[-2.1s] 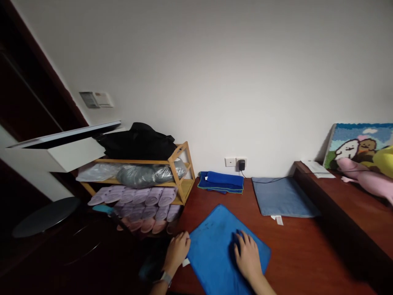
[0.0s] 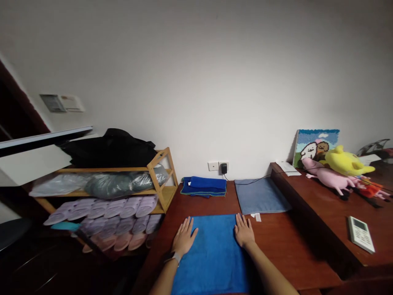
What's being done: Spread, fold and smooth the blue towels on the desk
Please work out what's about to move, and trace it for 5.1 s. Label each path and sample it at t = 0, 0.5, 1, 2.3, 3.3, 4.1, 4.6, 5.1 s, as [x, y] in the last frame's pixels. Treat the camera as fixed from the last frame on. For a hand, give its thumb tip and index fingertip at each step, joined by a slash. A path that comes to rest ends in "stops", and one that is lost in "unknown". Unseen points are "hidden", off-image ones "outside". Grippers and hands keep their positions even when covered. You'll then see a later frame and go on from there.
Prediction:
left hand: [197, 229]/[193, 219] [195, 228]/[193, 218] [226, 234]/[223, 222] [235, 244]/[232, 230] [204, 254]/[202, 238] [206, 285]/[208, 264] [217, 274]/[218, 258] [202, 261]/[198, 245]
right hand: [236, 226]/[236, 215] [233, 225]/[236, 215] [234, 226]/[237, 215] [234, 244]/[237, 230] [238, 253]/[241, 238] [240, 254]/[242, 239] [238, 271]/[242, 253] [239, 271]/[242, 253]

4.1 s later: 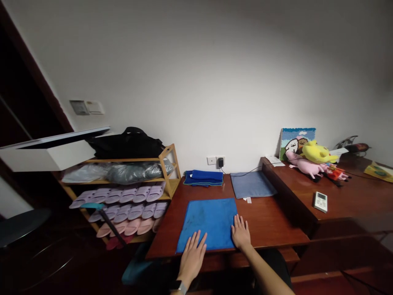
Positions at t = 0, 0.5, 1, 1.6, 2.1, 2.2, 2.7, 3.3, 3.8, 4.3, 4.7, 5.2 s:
left hand: [205, 246]/[207, 233] [214, 237]/[215, 228] [202, 232]/[199, 221] [191, 234]/[186, 224] [190, 232]/[184, 222] [198, 225]/[193, 216] [219, 219]/[215, 211] [198, 221]/[192, 212] [199, 221]/[193, 212] [221, 208]/[219, 200] [201, 209]/[195, 202] [202, 206]/[197, 199]
right hand: [232, 226]/[235, 216] [230, 236]/[234, 225] [231, 237]/[235, 226] [233, 227]/[235, 217] [230, 218]/[233, 210] [230, 217]/[233, 210] [231, 218]/[234, 210] [230, 212]/[232, 204] [228, 206]/[231, 200] stops

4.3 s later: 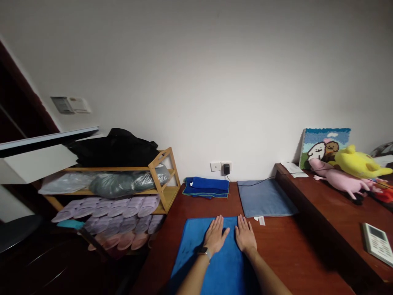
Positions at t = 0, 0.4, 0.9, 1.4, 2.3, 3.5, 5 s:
left hand: [228, 229]/[224, 216] [203, 228]/[197, 217] [204, 225]/[198, 214] [208, 232]/[201, 222] [206, 234]/[201, 221] [195, 249]/[188, 236] [190, 261]/[185, 246]

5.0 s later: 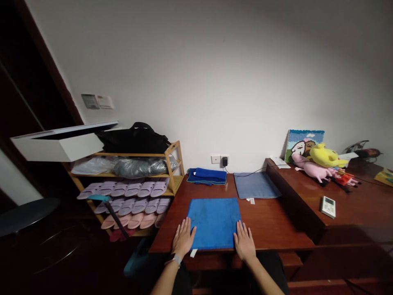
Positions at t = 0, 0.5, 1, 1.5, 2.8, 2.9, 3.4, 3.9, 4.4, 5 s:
left hand: [195, 228]/[189, 219] [235, 237]/[231, 224] [199, 237]/[192, 226] [198, 238]/[194, 226] [204, 220]/[199, 210] [204, 220]/[199, 210] [203, 221]/[197, 211] [228, 207]/[226, 199] [201, 210]/[197, 202] [214, 203]/[211, 199]
right hand: [234, 235]/[237, 223] [234, 235]/[236, 223] [234, 234]/[237, 223] [233, 220]/[235, 212] [233, 212]/[234, 205] [232, 208]/[234, 201] [231, 206]/[234, 200] unknown

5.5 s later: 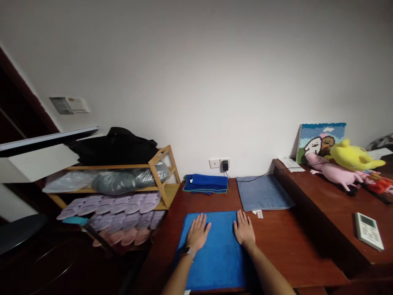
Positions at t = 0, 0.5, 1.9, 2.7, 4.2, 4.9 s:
left hand: [210, 224]/[205, 215] [197, 225]/[192, 216] [195, 244]/[188, 232] [224, 253]/[219, 235] [226, 254]/[222, 236] [193, 255]/[188, 239]
right hand: [235, 221]/[238, 211] [235, 223]/[239, 213] [236, 241]/[240, 229] [237, 250]/[240, 234] [238, 261]/[242, 244] [238, 242]/[241, 228]

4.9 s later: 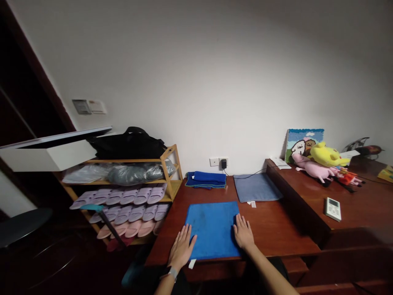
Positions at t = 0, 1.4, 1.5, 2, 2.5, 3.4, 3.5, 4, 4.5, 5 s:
bright blue towel: [212, 229] [212, 229] [212, 229] [212, 229] [212, 229] [212, 229] [212, 229] [212, 229] [201, 231] [202, 240]
gray-blue towel: [257, 188] [257, 188] [257, 188] [257, 188] [257, 188] [256, 187] [257, 190] [264, 212] stops
left hand: [196, 237]/[191, 226] [198, 227]/[192, 218] [197, 228]/[192, 218] [218, 218]/[217, 207] [196, 215]/[193, 208] [191, 217]/[188, 209] [187, 217]/[184, 209] [186, 222]/[185, 215] [170, 268]/[177, 260] [149, 233]/[161, 225]
right hand: [235, 225]/[237, 216] [232, 212]/[234, 205] [231, 210]/[233, 203] [231, 210]/[233, 203] [230, 210]/[233, 203] [255, 201]/[256, 196] [255, 205]/[257, 199] [264, 238]/[265, 226] [231, 262]/[223, 255] [248, 225]/[239, 222]

